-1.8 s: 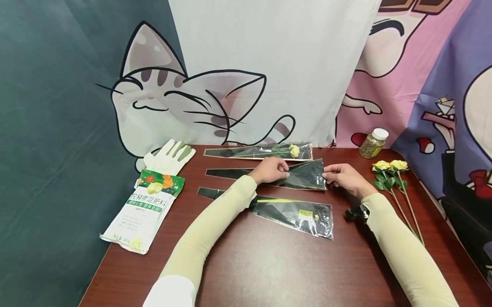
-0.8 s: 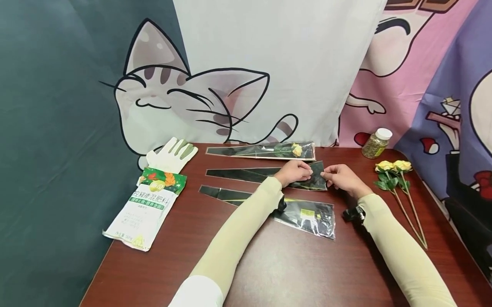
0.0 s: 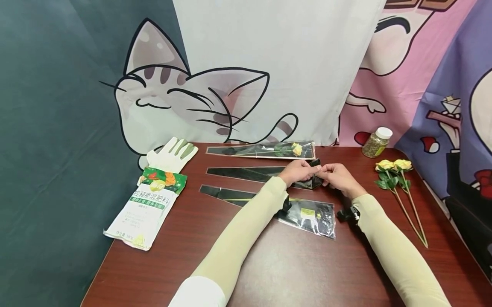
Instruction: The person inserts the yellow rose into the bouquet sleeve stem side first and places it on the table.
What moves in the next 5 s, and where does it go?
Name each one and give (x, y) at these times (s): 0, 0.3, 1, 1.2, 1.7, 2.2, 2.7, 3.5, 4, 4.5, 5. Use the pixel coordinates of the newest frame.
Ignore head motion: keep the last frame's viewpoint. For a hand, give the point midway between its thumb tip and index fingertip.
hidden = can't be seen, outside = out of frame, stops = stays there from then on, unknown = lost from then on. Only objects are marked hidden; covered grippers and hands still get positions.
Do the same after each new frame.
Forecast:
right hand: (317, 175) (315, 177) (322, 177) (324, 177) (325, 179) (329, 177) (350, 180) (394, 194) (406, 203) (399, 210) (396, 206)

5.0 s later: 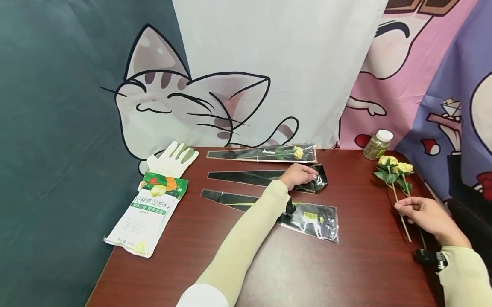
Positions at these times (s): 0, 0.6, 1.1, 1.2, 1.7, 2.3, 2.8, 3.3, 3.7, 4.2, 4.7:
yellow rose with stem: (394, 187) (378, 171) (365, 156) (363, 155) (361, 147) (353, 151) (358, 154) (358, 156) (351, 155) (350, 151) (343, 156)
left hand: (318, 176) (318, 176) (318, 176) (318, 176) (318, 176) (319, 174) (320, 173) (320, 168) stops
right hand: (398, 208) (376, 192) (358, 174) (356, 171) (347, 161) (337, 163) (339, 165) (335, 165) (327, 165) (333, 159) (327, 163)

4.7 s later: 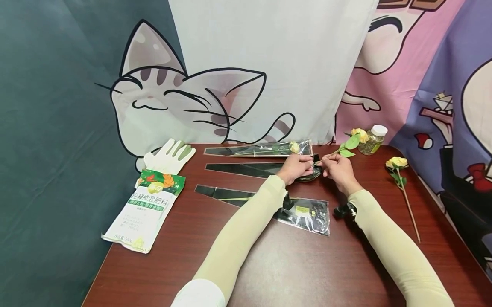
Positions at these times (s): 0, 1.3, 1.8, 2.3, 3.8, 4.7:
yellow rose with stem: (338, 151) (334, 157) (328, 159) (324, 158) (315, 162) (314, 163)

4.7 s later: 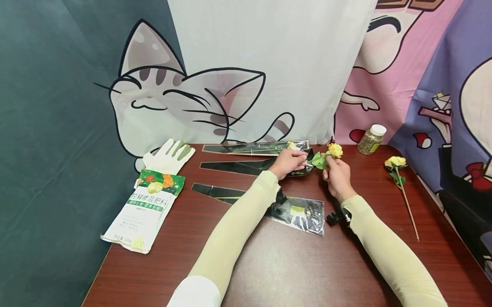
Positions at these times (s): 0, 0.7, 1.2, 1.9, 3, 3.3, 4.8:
yellow rose with stem: (314, 163) (310, 163) (307, 163) (306, 163) (306, 162) (305, 162) (296, 165)
right hand: (325, 155) (320, 156) (314, 158) (314, 158) (313, 155) (314, 156) (315, 160)

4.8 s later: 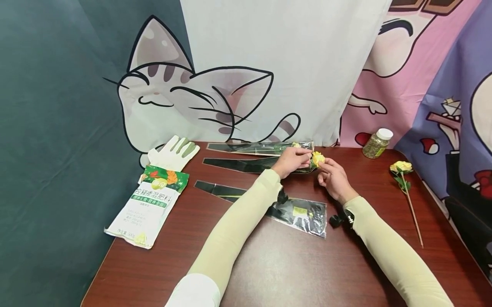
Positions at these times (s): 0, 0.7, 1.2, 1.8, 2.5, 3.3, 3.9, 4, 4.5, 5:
yellow rose with stem: (301, 166) (299, 166) (297, 167) (294, 168) (294, 169) (293, 168) (282, 167) (282, 167) (280, 167) (277, 167)
left hand: (313, 153) (312, 154) (313, 154) (312, 153) (313, 154) (315, 155) (313, 158) (312, 158) (286, 158) (268, 166)
right hand: (320, 162) (320, 159) (317, 161) (314, 163) (308, 163) (308, 165) (317, 162) (318, 161) (319, 160) (311, 161)

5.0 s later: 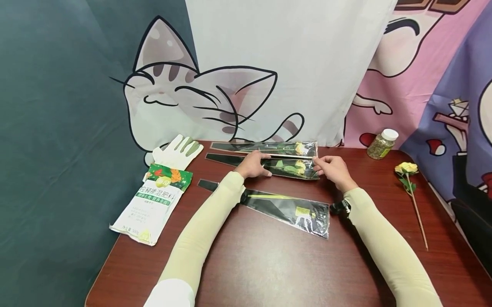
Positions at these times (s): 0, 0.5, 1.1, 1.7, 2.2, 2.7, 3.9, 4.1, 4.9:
left hand: (271, 165) (268, 166) (257, 165) (253, 163) (253, 165) (265, 189) (271, 205) stops
right hand: (315, 161) (315, 160) (317, 167) (320, 166) (324, 168) (320, 185) (318, 202) (319, 202) (327, 207)

